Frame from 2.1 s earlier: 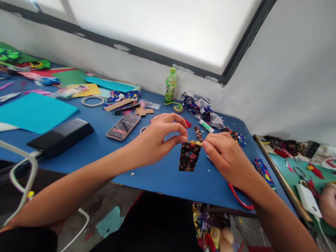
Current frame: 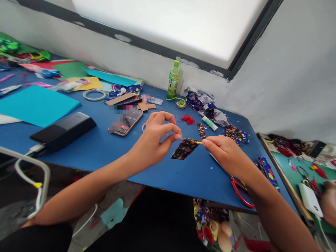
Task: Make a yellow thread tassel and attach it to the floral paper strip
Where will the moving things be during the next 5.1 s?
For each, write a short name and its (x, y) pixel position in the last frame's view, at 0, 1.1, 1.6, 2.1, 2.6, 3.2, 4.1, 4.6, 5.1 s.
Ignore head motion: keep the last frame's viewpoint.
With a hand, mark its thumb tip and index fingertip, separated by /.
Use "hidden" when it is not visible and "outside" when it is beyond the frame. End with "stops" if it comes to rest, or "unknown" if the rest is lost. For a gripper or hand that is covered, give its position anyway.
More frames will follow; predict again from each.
black floral paper strip: (184, 149) (186, 166) (192, 150) (194, 144) (193, 145) (205, 158) (189, 172) (184, 187) (180, 207)
yellow thread tassel: (198, 142) (202, 157) (205, 148) (205, 149) (205, 150) (204, 151) (197, 167) (193, 177) (195, 182)
left hand: (177, 132)/(179, 137) (187, 148)/(185, 152) (192, 152)/(195, 154) (194, 155)/(197, 158) (193, 157)/(196, 161) (191, 159)/(194, 161) (179, 178)/(182, 179) (168, 187)/(175, 189) (172, 188)/(175, 192)
right hand: (202, 140)/(213, 154) (207, 153)/(205, 170) (211, 147)/(208, 162) (208, 150)/(204, 158) (210, 149)/(204, 161) (208, 146)/(206, 157) (193, 149)/(222, 178) (186, 147)/(216, 175) (183, 161)/(220, 182)

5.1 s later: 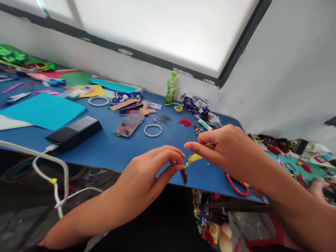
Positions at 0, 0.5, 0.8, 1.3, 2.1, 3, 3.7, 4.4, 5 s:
black floral paper strip: (184, 174) (182, 169) (175, 186) (171, 182) (171, 170) (185, 181) (194, 166) (193, 164) (202, 163)
yellow thread tassel: (194, 158) (194, 161) (179, 173) (179, 159) (187, 138) (185, 145) (173, 153) (173, 155) (182, 162)
left hand: (178, 164)/(180, 166) (174, 158)/(177, 159) (172, 156)/(174, 159) (175, 160)/(177, 170) (168, 150)/(174, 155) (174, 161)/(176, 171) (170, 148)/(170, 154) (160, 139)/(154, 141) (161, 137)/(154, 142)
right hand: (185, 144)/(211, 157) (184, 148)/(217, 162) (181, 159)/(196, 173) (188, 159)/(184, 171) (186, 178)/(181, 146) (182, 173)/(181, 144) (190, 165)/(192, 156) (197, 167)/(192, 166) (208, 168)/(203, 168)

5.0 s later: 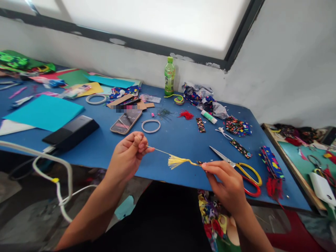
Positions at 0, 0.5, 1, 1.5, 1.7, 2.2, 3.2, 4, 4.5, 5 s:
black floral paper strip: (202, 164) (210, 161) (213, 165) (217, 163) (255, 147) (214, 139) (198, 131) (197, 131) (199, 132) (195, 137)
yellow thread tassel: (177, 162) (186, 169) (165, 185) (172, 188) (233, 175) (204, 153) (188, 145) (188, 144) (190, 145) (186, 149)
single yellow thread strand: (160, 151) (173, 168) (166, 176) (159, 185) (131, 204) (154, 165) (177, 130) (179, 138) hidden hidden
left hand: (147, 136)/(142, 141) (166, 164)/(168, 168) (156, 175)/(140, 193) (151, 178)/(135, 201) (125, 166)/(109, 192) (165, 139)/(159, 145) (176, 129)/(174, 125) (170, 137)/(173, 140) unknown
right hand: (208, 169)/(201, 169) (219, 170)/(208, 167) (210, 178)/(199, 179) (207, 178)/(199, 179) (243, 160)/(236, 158) (217, 143)/(211, 145) (198, 138)/(193, 139) (197, 139)/(191, 140) (198, 138)/(192, 139) (197, 141)/(194, 140)

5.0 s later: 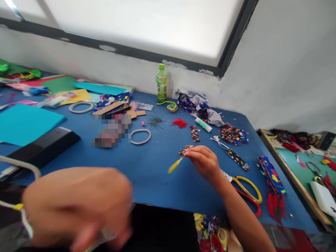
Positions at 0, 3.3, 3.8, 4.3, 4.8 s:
black floral paper strip: (186, 150) (181, 153) (185, 155) (188, 159) (183, 162)
yellow thread tassel: (175, 165) (170, 161) (176, 155) (175, 155) (178, 157)
right hand: (188, 156)/(184, 155) (184, 154)/(180, 152) (184, 156)/(180, 154) (187, 158)/(180, 155) (182, 159)/(179, 160)

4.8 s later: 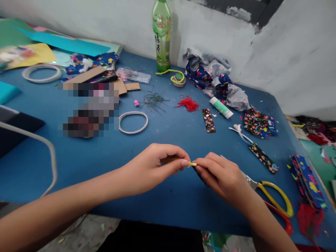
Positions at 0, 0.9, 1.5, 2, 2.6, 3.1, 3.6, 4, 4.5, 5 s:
black floral paper strip: (200, 172) (209, 198) (210, 208) (218, 210) (214, 215) (208, 207) (193, 176) (191, 192) (183, 207) (176, 204)
yellow thread tassel: (191, 165) (194, 179) (196, 187) (196, 174) (195, 178) (192, 179) (191, 168) (191, 178) (195, 193) (191, 181)
scissors with red and yellow handles: (258, 187) (258, 187) (258, 187) (258, 187) (258, 187) (258, 187) (258, 187) (258, 187) (258, 188) (245, 175)
left hand: (188, 162)/(189, 169) (193, 180)/(194, 181) (193, 185)/(193, 194) (192, 175)/(197, 179) (190, 176)/(199, 181) (192, 182)/(199, 186) (193, 173)/(194, 181) (191, 182)/(197, 197) (196, 198)/(195, 208) (197, 189)/(188, 198)
right hand: (198, 168)/(192, 166) (199, 180)/(198, 192) (196, 187)/(201, 202) (198, 173)/(201, 187) (195, 176)/(197, 190) (188, 178)/(195, 186) (241, 164)/(240, 157) (261, 209)/(262, 195) (264, 200)/(268, 190) (232, 184)/(251, 165)

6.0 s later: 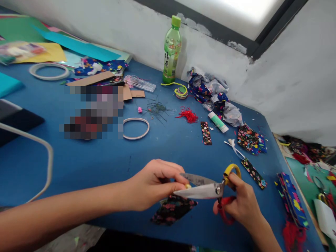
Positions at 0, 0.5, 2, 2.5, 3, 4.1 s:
black floral paper strip: (173, 209) (175, 193) (181, 227) (181, 224) (196, 198) (177, 174)
yellow thread tassel: (188, 186) (170, 195) (168, 211) (168, 211) (188, 194) (186, 174)
scissors with red and yellow handles: (218, 190) (213, 185) (213, 199) (213, 199) (223, 192) (221, 188)
left hand: (193, 187)/(185, 201) (193, 186)/(189, 190) (186, 207)/(180, 220) (189, 203)/(181, 220) (188, 196)/(191, 204) (189, 184)/(182, 183)
right hand: (219, 195)/(223, 176) (218, 198)/(219, 177) (225, 202)/(224, 200) (218, 201)/(221, 198) (227, 204)/(222, 185) (225, 203)/(223, 183)

